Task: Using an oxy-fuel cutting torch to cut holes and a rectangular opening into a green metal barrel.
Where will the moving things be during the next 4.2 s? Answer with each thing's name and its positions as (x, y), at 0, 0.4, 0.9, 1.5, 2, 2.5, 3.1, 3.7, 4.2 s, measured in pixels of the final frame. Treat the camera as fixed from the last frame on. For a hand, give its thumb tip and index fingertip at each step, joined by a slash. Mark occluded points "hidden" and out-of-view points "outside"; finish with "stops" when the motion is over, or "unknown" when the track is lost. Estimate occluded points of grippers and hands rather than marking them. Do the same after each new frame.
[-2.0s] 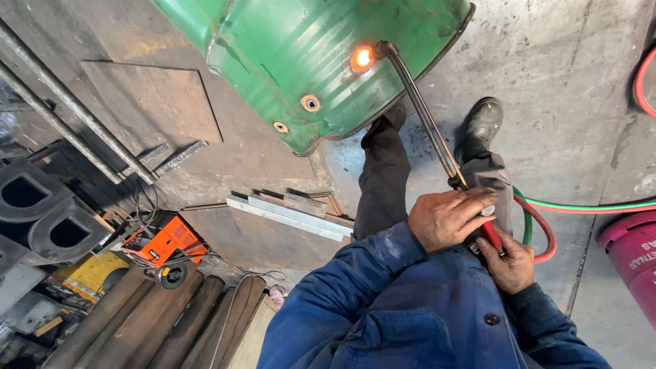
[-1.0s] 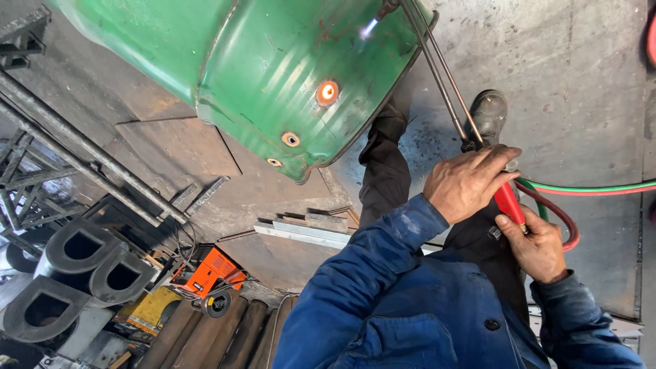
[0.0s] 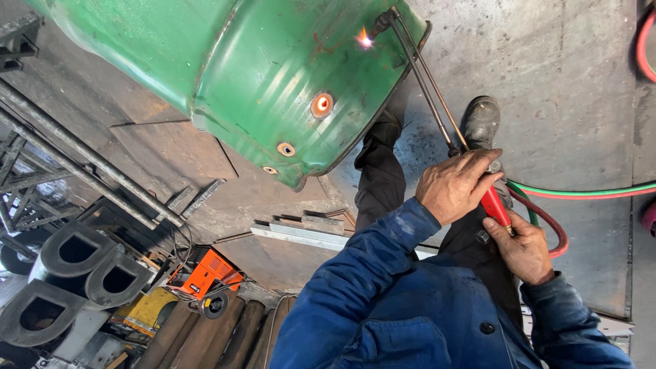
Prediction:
cutting torch with red handle: (457, 144) (456, 144) (455, 145) (457, 148) (455, 149) (455, 151) (458, 152) (576, 139) (565, 120)
green metal barrel: (242, 72) (242, 72) (242, 72) (242, 72) (242, 72) (242, 72) (242, 72) (226, 80) (190, 93)
left hand: (499, 177)/(499, 152) (499, 177)/(496, 154) (499, 178)/(496, 157) (502, 182)/(495, 162) (502, 183)/(492, 163) (499, 185)/(488, 165) (499, 196)/(500, 167) (192, 63)/(185, 62) (132, 138)/(133, 142)
right hand: (487, 224)/(490, 212) (486, 224)/(489, 212) (486, 224)/(489, 212) (486, 228)/(490, 215) (486, 228)/(489, 217) (485, 230)/(489, 217) (487, 233)/(488, 221) (547, 228)/(542, 215) (555, 215)/(552, 218)

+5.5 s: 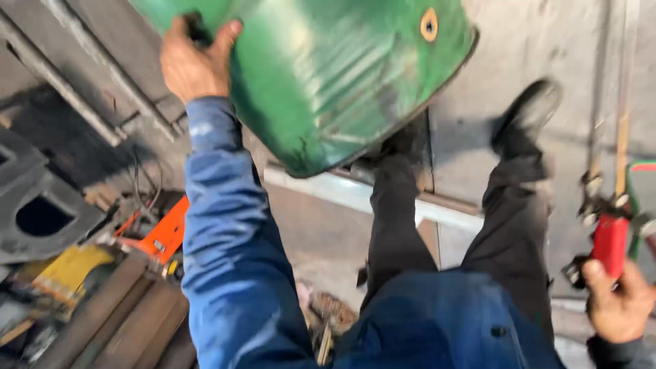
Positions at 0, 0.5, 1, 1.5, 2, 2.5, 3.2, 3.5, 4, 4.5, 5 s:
cutting torch with red handle: (609, 174) (516, 209) (532, 217) (531, 219) (518, 216) (502, 212) (505, 209) (507, 210) (505, 211) (509, 212) (503, 212)
green metal barrel: (318, 67) (380, 59) (390, 72) (382, 72) (409, 92) stops
left hand: (238, 26)/(196, 21) (427, 177)/(415, 164) (388, 161)/(373, 142) (354, 151)/(352, 134) (552, 291)/(548, 251) (550, 275)/(552, 247) (545, 266)/(553, 242) (545, 265)/(550, 245) (542, 266)/(552, 244) (553, 268)/(556, 249) (550, 270)/(548, 250)
right hand: (589, 268)/(587, 271) (518, 282)/(529, 267) (525, 290)/(534, 275) (528, 292)/(536, 279) (522, 293)/(531, 276) (514, 289)/(524, 273) (510, 286)/(519, 271) (510, 286)/(518, 273) (508, 287)/(515, 275) (512, 290)/(520, 275) (512, 291)/(521, 274)

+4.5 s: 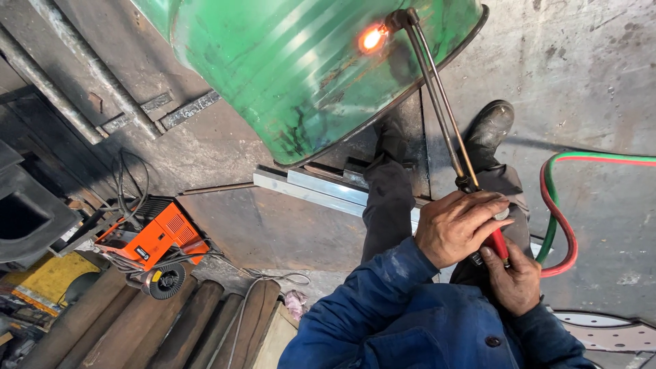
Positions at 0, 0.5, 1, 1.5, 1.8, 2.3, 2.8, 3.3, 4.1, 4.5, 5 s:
cutting torch with red handle: (465, 174) (460, 176) (461, 174) (465, 172) (472, 175) (477, 177) (482, 188) (485, 188) (479, 185) stops
left hand: (505, 222)/(504, 203) (504, 225)/(498, 205) (505, 221)/(498, 202) (507, 219)/(500, 202) (509, 222)/(506, 205) (512, 231)/(515, 210) (489, 255)/(505, 241) (495, 251)/(504, 234) (501, 249)/(504, 228) (503, 247)/(507, 226) (504, 244)/(506, 225)
right hand: (485, 251)/(491, 235) (485, 253)/(492, 234) (485, 251)/(491, 235) (487, 249)/(493, 234) (489, 249)/(495, 235) (495, 252)/(502, 236) (503, 252)/(510, 255) (497, 254)/(505, 247) (494, 254)/(501, 241) stops

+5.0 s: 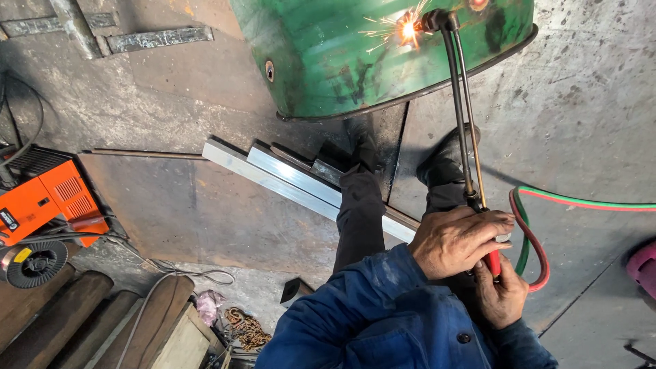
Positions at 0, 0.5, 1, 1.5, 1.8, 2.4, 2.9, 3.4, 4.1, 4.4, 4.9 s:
cutting torch with red handle: (476, 192) (471, 192) (472, 193) (472, 197) (473, 196) (477, 193) (488, 197) (491, 196) (491, 197) (494, 198) (476, 208)
left hand: (504, 247)/(507, 229) (503, 250)/(502, 231) (505, 251)/(502, 233) (504, 253)/(499, 235) (505, 252)/(499, 235) (508, 251)/(499, 236) (516, 263)/(525, 241) (520, 261)/(520, 240) (520, 263)/(517, 243) (518, 266)/(530, 245) (498, 281)/(506, 262)
right hand: (479, 263)/(488, 248) (480, 264)/(487, 250) (481, 264)/(488, 250) (481, 266)/(489, 252) (482, 266)/(491, 251) (485, 264)/(495, 249) (491, 270)/(498, 257) (493, 267)/(502, 254) (495, 269)/(505, 256) (496, 271)/(502, 259) (498, 277)/(502, 272)

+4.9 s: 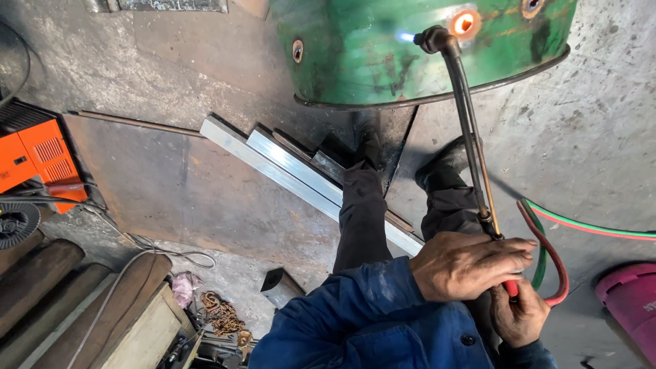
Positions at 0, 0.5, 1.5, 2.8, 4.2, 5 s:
cutting torch with red handle: (486, 210) (477, 210) (481, 213) (485, 215) (500, 223) (470, 210)
left hand: (510, 280)/(521, 261) (499, 276)/(503, 256) (501, 277)/(506, 260) (508, 281)/(504, 266) (503, 293)/(525, 280) (484, 276)/(476, 258)
right hand: (498, 282)/(501, 278) (491, 279)/(502, 268) (494, 284)/(502, 274) (500, 287)/(507, 279) (503, 293)/(510, 290) (519, 291)/(538, 269)

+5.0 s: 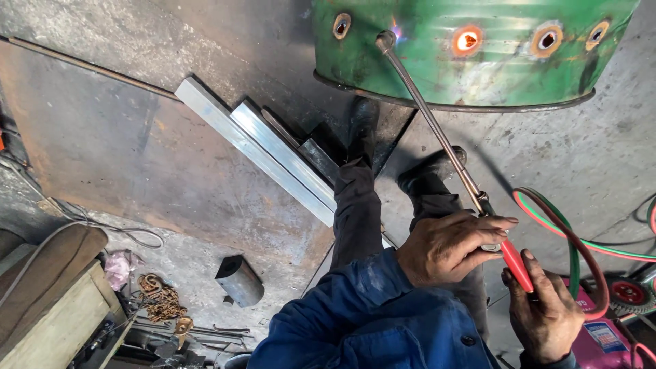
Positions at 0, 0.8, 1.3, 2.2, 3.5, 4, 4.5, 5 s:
cutting torch with red handle: (474, 193) (467, 199) (471, 197) (470, 201) (471, 200) (470, 200) (484, 206) (599, 224)
left hand: (497, 258)/(493, 239) (498, 265)/(488, 245) (503, 266)/(494, 246) (505, 270)/(492, 250) (510, 268)/(494, 246) (510, 268)/(492, 246) (531, 281)/(512, 257) outside
right hand: (508, 274)/(530, 253) (514, 280)/(532, 258) (517, 281)/(537, 261) (514, 285)/(535, 264) (522, 284)/(539, 260) (527, 287)/(541, 262) (538, 293)/(555, 267) (647, 307)/outside

